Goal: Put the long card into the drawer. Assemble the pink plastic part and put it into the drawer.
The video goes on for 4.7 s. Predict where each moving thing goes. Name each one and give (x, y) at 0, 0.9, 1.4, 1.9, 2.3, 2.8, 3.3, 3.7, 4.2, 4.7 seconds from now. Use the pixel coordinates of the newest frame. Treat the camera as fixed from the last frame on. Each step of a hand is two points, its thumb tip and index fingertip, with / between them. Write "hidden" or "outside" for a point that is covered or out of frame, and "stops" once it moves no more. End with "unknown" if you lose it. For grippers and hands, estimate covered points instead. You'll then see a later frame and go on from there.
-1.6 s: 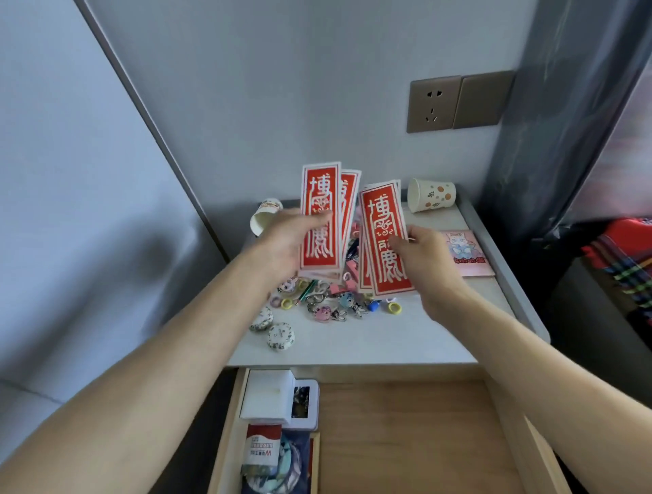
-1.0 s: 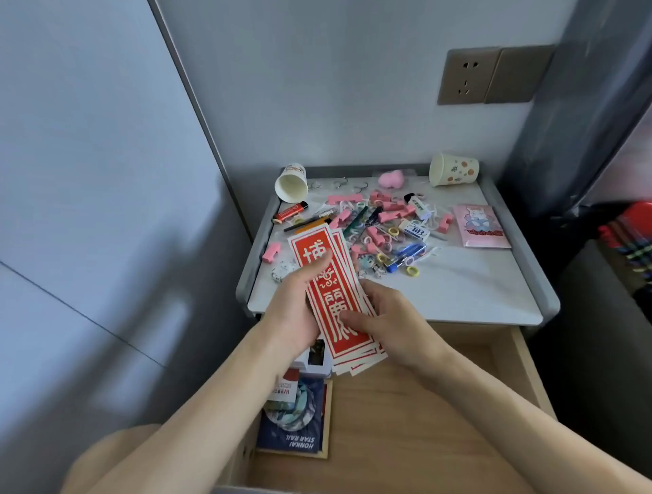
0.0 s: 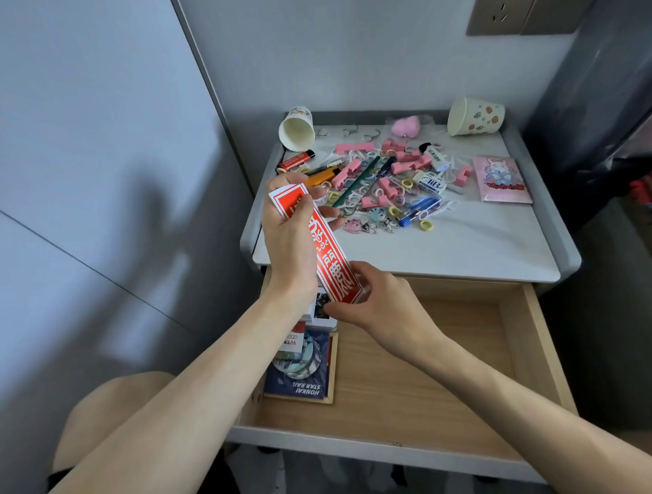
stack of long red cards: (320, 245) (369, 347) (359, 342) (355, 347) stops
long pink notched piece: (354, 148) (354, 148) (354, 148) (354, 148) (354, 148) (362, 145) (363, 133) (342, 143) (339, 263) (345, 284)
long pink notched piece: (346, 171) (346, 171) (346, 171) (346, 171) (345, 173) (384, 134) (403, 154) (409, 114) (369, 251) (370, 264)
long pink notched piece: (411, 165) (411, 165) (411, 165) (411, 165) (411, 165) (408, 164) (407, 163) (422, 103) (394, 252) (403, 251)
left hand: (312, 196)/(310, 182) (266, 304)/(256, 303) (253, 302)/(252, 303) (282, 196)/(281, 195) (280, 184)/(281, 181) (345, 143)/(349, 131) (350, 134)/(350, 135) (339, 147)/(342, 125) (345, 269)/(348, 235) (348, 266)/(348, 263)
right hand: (323, 308)/(338, 271) (378, 340)/(379, 349) (364, 327)/(370, 334) (350, 282)/(356, 289) (356, 165)/(346, 160) (402, 130)/(402, 132) (409, 159)/(416, 161) (413, 114)/(424, 120) (383, 258)/(371, 276) (385, 261)/(376, 253)

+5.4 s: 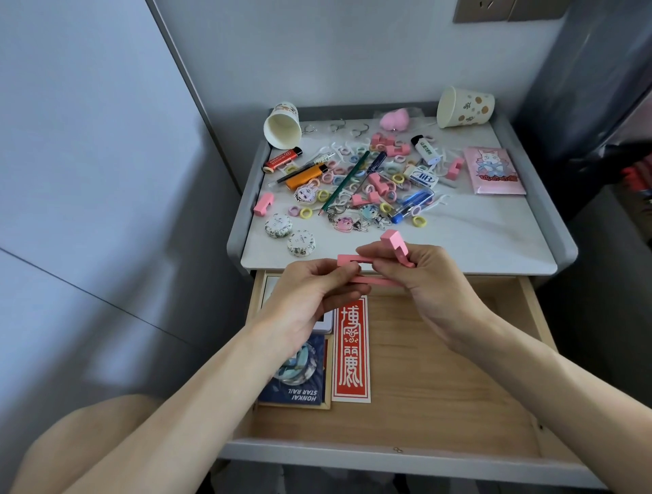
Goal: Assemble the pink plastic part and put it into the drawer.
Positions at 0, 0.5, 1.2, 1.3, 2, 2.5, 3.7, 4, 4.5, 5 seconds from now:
long pink notched piece: (371, 280) (362, 280) (364, 293) (366, 294) (367, 302) (363, 307) (366, 317) (356, 303) (329, 310) (293, 398)
long pink notched piece: (356, 260) (356, 262) (369, 276) (371, 277) (373, 285) (369, 290) (378, 303) (361, 285) (332, 293) (291, 381)
long pink notched piece: (398, 249) (394, 257) (386, 247) (381, 244) (395, 246) (393, 272) (377, 292) (365, 274) (336, 277) (298, 359)
left hand: (354, 267)/(359, 267) (346, 263)/(354, 263) (345, 274)/(355, 276) (347, 275)/(357, 277) (350, 281)/(359, 280) (353, 284)/(360, 285) (357, 283)/(363, 285) (341, 267)/(347, 275) (312, 280)/(320, 284) (263, 307)/(253, 323)
right hand: (376, 261)/(361, 251) (373, 266)/(358, 255) (397, 252)/(378, 248) (397, 250)/(388, 247) (413, 240)/(407, 228) (393, 256)/(378, 234) (359, 289)/(357, 279) (359, 290)/(366, 256) (354, 299)/(358, 282) (317, 385)/(318, 363)

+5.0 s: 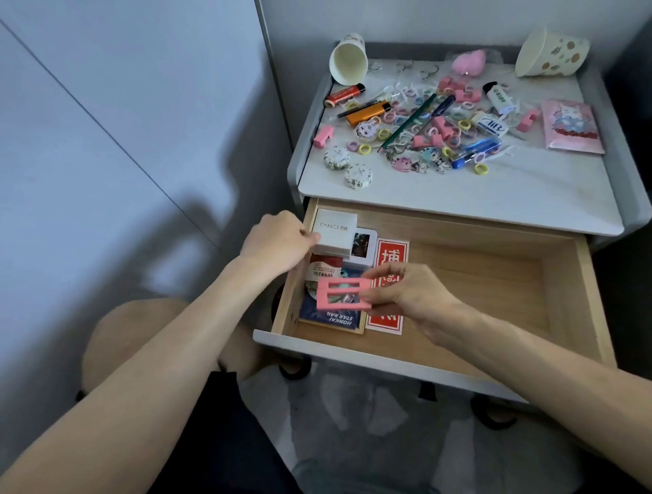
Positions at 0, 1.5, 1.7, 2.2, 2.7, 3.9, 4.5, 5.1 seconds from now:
long pink notched piece: (343, 306) (312, 344) stops
long pink notched piece: (343, 291) (315, 331) stops
long pink notched piece: (344, 281) (317, 323) stops
short pink notched piece: (323, 135) (323, 135) (323, 135) (323, 135) hidden hidden (411, 100) (395, 151)
short pink notched piece: (428, 141) (428, 141) (428, 141) (428, 141) (423, 141) (511, 124) (472, 124) (424, 225)
short pink notched piece: (442, 126) (442, 126) (442, 126) (442, 126) hidden (451, 131) (446, 106) (390, 226)
left hand: (317, 232)/(304, 246) (329, 228)/(304, 226) (329, 228)/(306, 229) (348, 163)/(345, 161) (331, 125)/(332, 125) (443, 126)/(448, 126) (449, 102)/(438, 95) (401, 214)/(405, 221)
right hand: (361, 304)/(363, 288) (332, 328)/(334, 317) (332, 329)/(331, 317) (409, 217)/(405, 216) (429, 131)/(430, 124) (513, 114)/(502, 120) (479, 118)/(464, 118) (421, 213)/(408, 224)

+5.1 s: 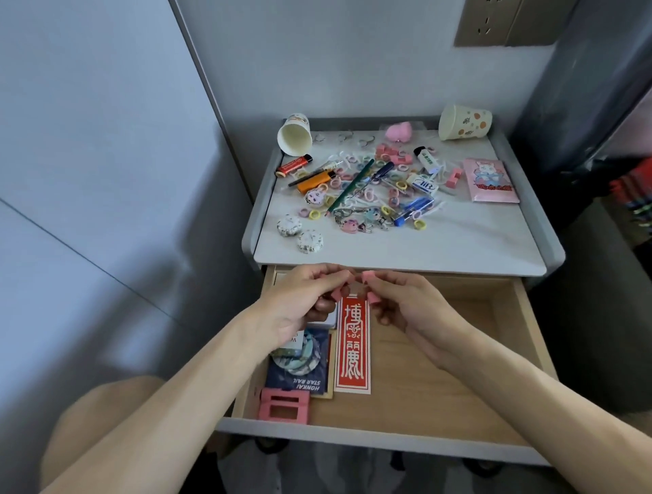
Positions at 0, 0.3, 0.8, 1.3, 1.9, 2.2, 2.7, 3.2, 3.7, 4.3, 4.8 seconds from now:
short pink notched piece: (337, 220) (333, 240) (326, 275) (332, 279) (324, 279) (321, 286) (294, 264) (305, 268) (306, 271) (333, 322) (320, 379)
short pink notched piece: (371, 286) (362, 276) (361, 279) (361, 280) (359, 278) (353, 288) (323, 405) stops
short pink notched piece: (340, 289) (339, 286) (351, 295) (358, 297) (353, 291) (347, 301) (323, 420) stops
left hand: (349, 277)/(354, 283) (347, 268)/(349, 273) (355, 277)/(356, 278) (358, 273)/(357, 284) (345, 275)/(343, 287) (344, 286)/(340, 297) (307, 262)/(306, 275) (318, 264)/(313, 279) (322, 269)/(316, 284) (336, 334)/(337, 332) (318, 303)/(314, 305)
right hand: (366, 276)/(355, 288) (361, 271)/(355, 274) (361, 285)/(365, 289) (362, 282)/(364, 287) (362, 291)/(367, 287) (357, 301)/(365, 294) (335, 415)/(337, 401) (329, 418)/(332, 408) (329, 413)/(324, 402) (336, 323)/(335, 318) (329, 380)/(330, 376)

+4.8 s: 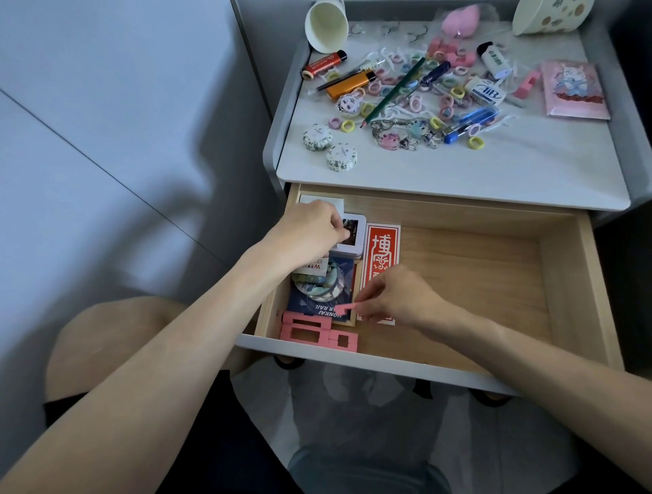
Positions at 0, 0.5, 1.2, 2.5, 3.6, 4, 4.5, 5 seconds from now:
short pink notched piece: (345, 308) (343, 327) (345, 325) hidden hidden hidden (346, 326) (346, 326)
short pink notched piece: (528, 84) (528, 84) (528, 84) (526, 70) (508, 33) (499, 17) hidden hidden
short pink notched piece: (441, 48) (441, 48) (441, 48) hidden hidden outside (356, 188) (387, 199)
short pink notched piece: (461, 59) (461, 59) (461, 59) (461, 59) (447, 54) (471, 18) (411, 152) (407, 196)
left hand: (348, 228)/(343, 231) (358, 227)/(348, 233) (362, 226)/(351, 232) (456, 42)/(468, 30) (463, 55)/(452, 54) outside/(461, 6) (376, 157)/(393, 168) (395, 178)/(399, 173)
right hand: (355, 309)/(356, 305) (352, 328)/(356, 327) (351, 323)/(362, 320) (540, 60)/(531, 55) (466, 49)/(466, 43) (475, 28)/(483, 15) (429, 156)/(418, 159) (410, 172)/(411, 177)

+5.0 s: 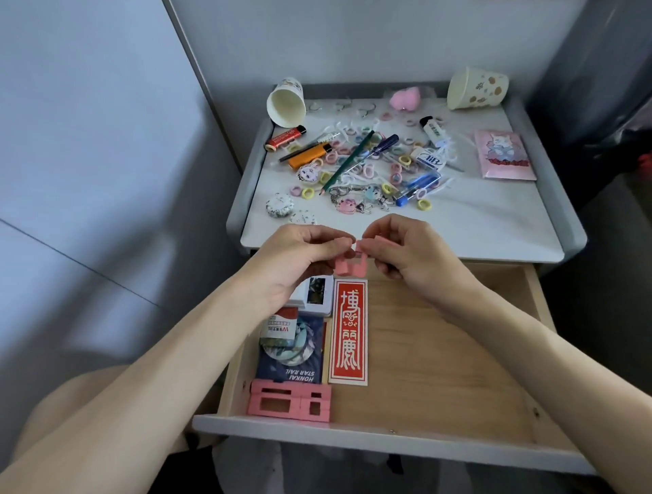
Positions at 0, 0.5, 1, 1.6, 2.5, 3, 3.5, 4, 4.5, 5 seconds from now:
short pink notched piece: hidden hidden hidden hidden hidden (280, 362) (279, 368) (263, 380) (255, 389) (257, 389)
short pink notched piece: (341, 266) (345, 282) (334, 274) (308, 290) (256, 402) stops
short pink notched piece: (359, 263) (359, 272) (343, 261) (319, 274) (294, 359) (281, 405) stops
left hand: (347, 246)/(351, 241) (355, 269)/(355, 266) (332, 257)/(334, 261) (307, 272)/(309, 278) (276, 251)/(264, 267) (277, 253)/(263, 274) (269, 258)/(257, 275) (266, 256)/(257, 273) (269, 257)/(258, 274) (257, 247)/(257, 263)
right hand: (361, 240)/(362, 244) (352, 252)/(354, 260) (351, 267)/(352, 270) (323, 281)/(324, 281) (269, 395)/(269, 389) (274, 339)/(287, 364) (286, 360)/(286, 362) (273, 359)/(270, 363) (264, 380)/(264, 376) (275, 343)/(279, 343)

